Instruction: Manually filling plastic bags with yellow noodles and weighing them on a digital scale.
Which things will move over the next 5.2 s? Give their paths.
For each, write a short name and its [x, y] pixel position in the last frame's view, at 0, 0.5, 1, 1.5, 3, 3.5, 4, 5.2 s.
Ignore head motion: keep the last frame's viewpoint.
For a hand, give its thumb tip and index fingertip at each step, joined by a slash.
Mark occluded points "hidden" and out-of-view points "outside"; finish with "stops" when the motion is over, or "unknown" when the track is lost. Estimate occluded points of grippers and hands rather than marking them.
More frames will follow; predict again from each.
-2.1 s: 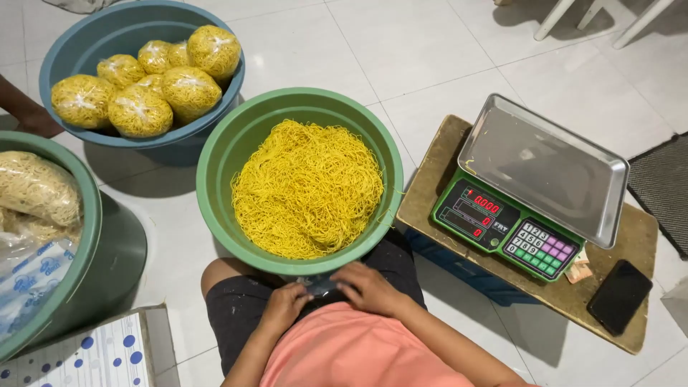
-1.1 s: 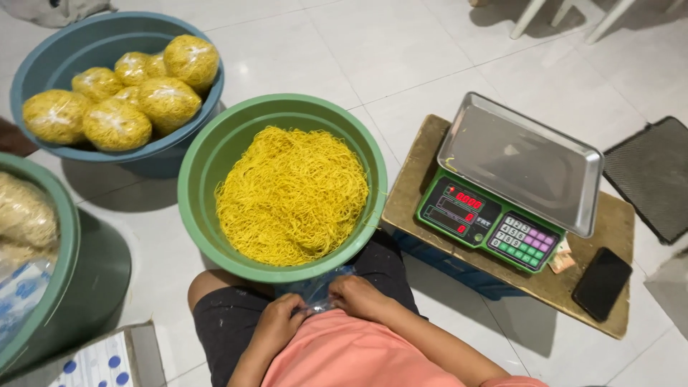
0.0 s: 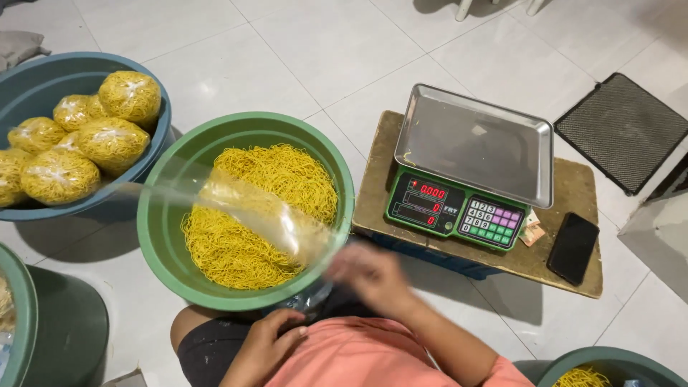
clear plastic bag: [247, 210] [295, 279] [246, 287] [220, 307] [256, 288] [246, 270] [242, 285] [267, 265]
left hand: [303, 334]/[302, 322] [309, 340]/[297, 301] [209, 324]/[215, 311] [199, 329]/[196, 321] [229, 297]/[228, 292] [266, 304]/[240, 273] [233, 298]/[209, 289] [258, 275]/[258, 260]
right hand: [341, 275]/[333, 265] [310, 338]/[283, 320] [337, 243]/[323, 221] [345, 226]/[346, 227] [285, 259]/[275, 249] [273, 295]/[276, 282] [289, 288]/[267, 293] [304, 295]/[293, 254]

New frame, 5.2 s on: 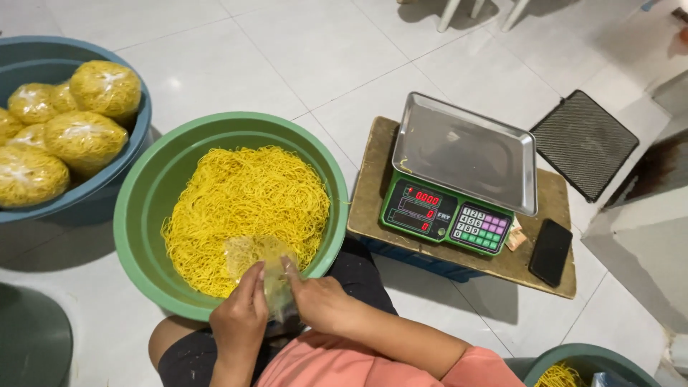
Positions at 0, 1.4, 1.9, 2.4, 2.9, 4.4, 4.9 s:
clear plastic bag: [264, 269] [273, 237] [270, 236] [247, 230] [156, 231] stops
handful of yellow noodles: hidden hidden hidden hidden [265, 249] [242, 151] [235, 223]
left hand: [255, 280]/[257, 264] [317, 289]/[318, 269] [300, 297]/[308, 276] [258, 268]/[256, 261] [113, 278]/[128, 265] [110, 286]/[125, 272] [109, 287]/[124, 272]
right hand: [302, 298]/[290, 258] [247, 232]/[252, 202] [241, 260]/[263, 212] [278, 279]/[253, 258] [290, 279]/[274, 224] [256, 153]/[256, 106] [257, 171]/[234, 148]

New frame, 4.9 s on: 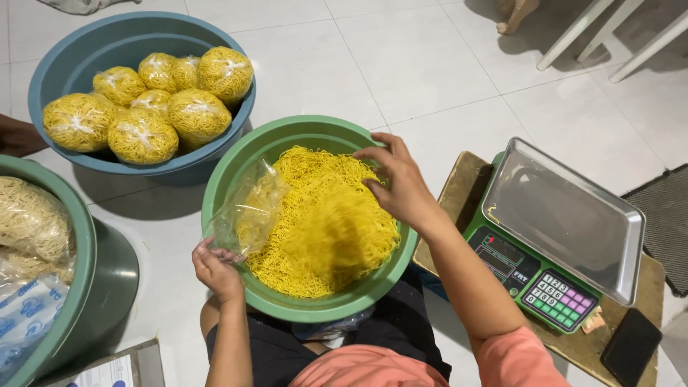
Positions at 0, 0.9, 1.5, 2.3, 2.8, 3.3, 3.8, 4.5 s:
clear plastic bag: [247, 211] [248, 211] [248, 210] [250, 210] [251, 209] [254, 210] [268, 190] [320, 187]
handful of yellow noodles: [339, 228] [314, 267] [351, 226] [333, 235] [333, 235] [325, 218] [376, 200] [343, 217]
left hand: [197, 249]/[210, 237] [198, 246]/[210, 235] [199, 244]/[212, 235] [202, 244]/[214, 235] [202, 246]/[214, 237] [214, 243]/[219, 235] [254, 156]/[238, 142] [345, 163]/[344, 150]
right hand: [369, 183]/[356, 156] [335, 291]/[323, 260] [376, 190]/[362, 170] [346, 193]/[383, 157] [308, 287]/[314, 223] [331, 242]/[349, 201] [364, 209]/[370, 167] [384, 222]/[379, 197]

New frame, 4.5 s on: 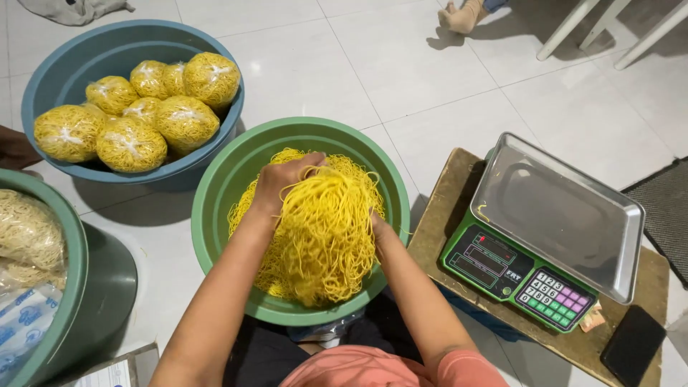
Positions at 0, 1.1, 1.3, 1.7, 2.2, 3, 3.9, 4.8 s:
clear plastic bag: [301, 199] [283, 192] [279, 199] [293, 217] [291, 214] [293, 238] [285, 245] [307, 238]
handful of yellow noodles: [326, 228] [324, 221] [306, 218] [317, 232] [300, 227] [306, 256] [296, 236] [299, 241]
left hand: [325, 174]/[324, 161] [342, 244]/[357, 233] [346, 244]/[352, 236] [332, 231]/[336, 221] [342, 225]/[338, 216] [304, 209]/[310, 211] [270, 203]/[271, 201] [366, 283]/[369, 273]
right hand: [371, 231]/[366, 204] [379, 231]/[368, 220] [367, 234]/[354, 227] [346, 237]/[348, 224] [329, 247]/[347, 219] [331, 231]/[317, 226] [324, 252]/[324, 200] [307, 255]/[298, 226]

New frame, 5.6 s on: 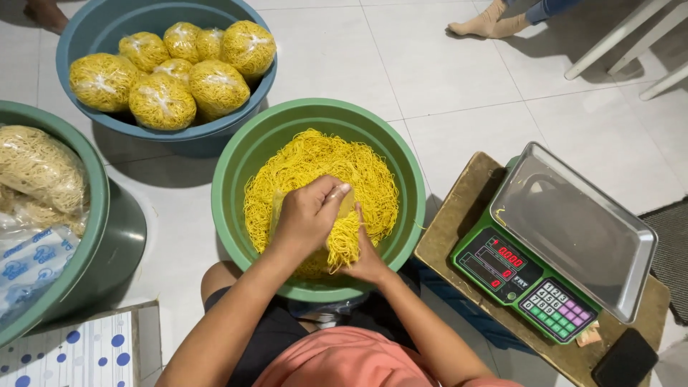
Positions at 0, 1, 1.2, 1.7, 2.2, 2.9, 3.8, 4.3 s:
clear plastic bag: [314, 228] [316, 231] [300, 231] [311, 235] [321, 243] [315, 248] [310, 253] [300, 246]
handful of yellow noodles: [328, 231] [319, 231] [300, 231] [308, 233] [324, 243] [318, 247] [310, 253] [298, 246]
left hand: [344, 188]/[346, 199] [312, 195]/[314, 196] [335, 218]/[335, 216] [349, 234]/[348, 231] [311, 219]/[320, 220] [291, 232]/[304, 227] [297, 255]/[299, 242] [258, 236]/[268, 227]
right hand: [321, 272]/[350, 209] [327, 231]/[325, 215] [324, 238]/[315, 230] [321, 246]/[313, 232] [312, 275]/[339, 205] [331, 260]/[330, 225] [312, 268]/[296, 250] [330, 273]/[337, 255]

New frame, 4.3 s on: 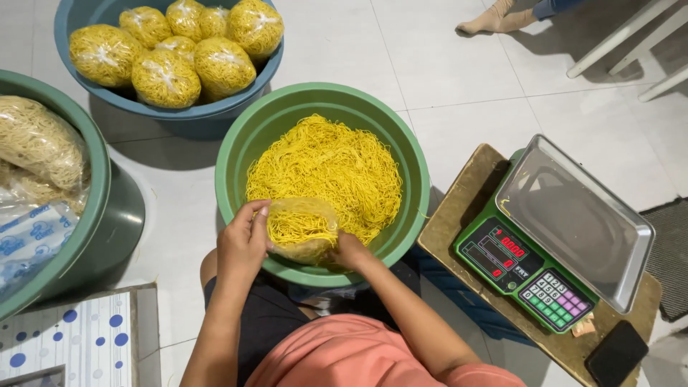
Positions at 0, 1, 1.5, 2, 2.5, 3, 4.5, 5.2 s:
clear plastic bag: [301, 229] [307, 224] [309, 228] [313, 230] [315, 229] [246, 254] [515, 222] [612, 206]
handful of yellow noodles: [299, 229] [303, 226] [305, 228] [307, 230] [311, 229] [244, 247] [512, 218] [614, 207]
left hand: [262, 214]/[272, 206] [278, 218]/[285, 210] [267, 215]/[277, 208] [276, 215]/[285, 210] [286, 223]/[285, 211] [180, 256]/[183, 249] [669, 159]/[647, 176] [511, 133]/[516, 123]
right hand: [328, 258]/[336, 241] [301, 242]/[291, 230] [364, 233]/[354, 232] [364, 234]/[363, 226] [354, 216]/[345, 210] [354, 201]/[354, 160] [333, 267]/[331, 260] [369, 286]/[364, 275]

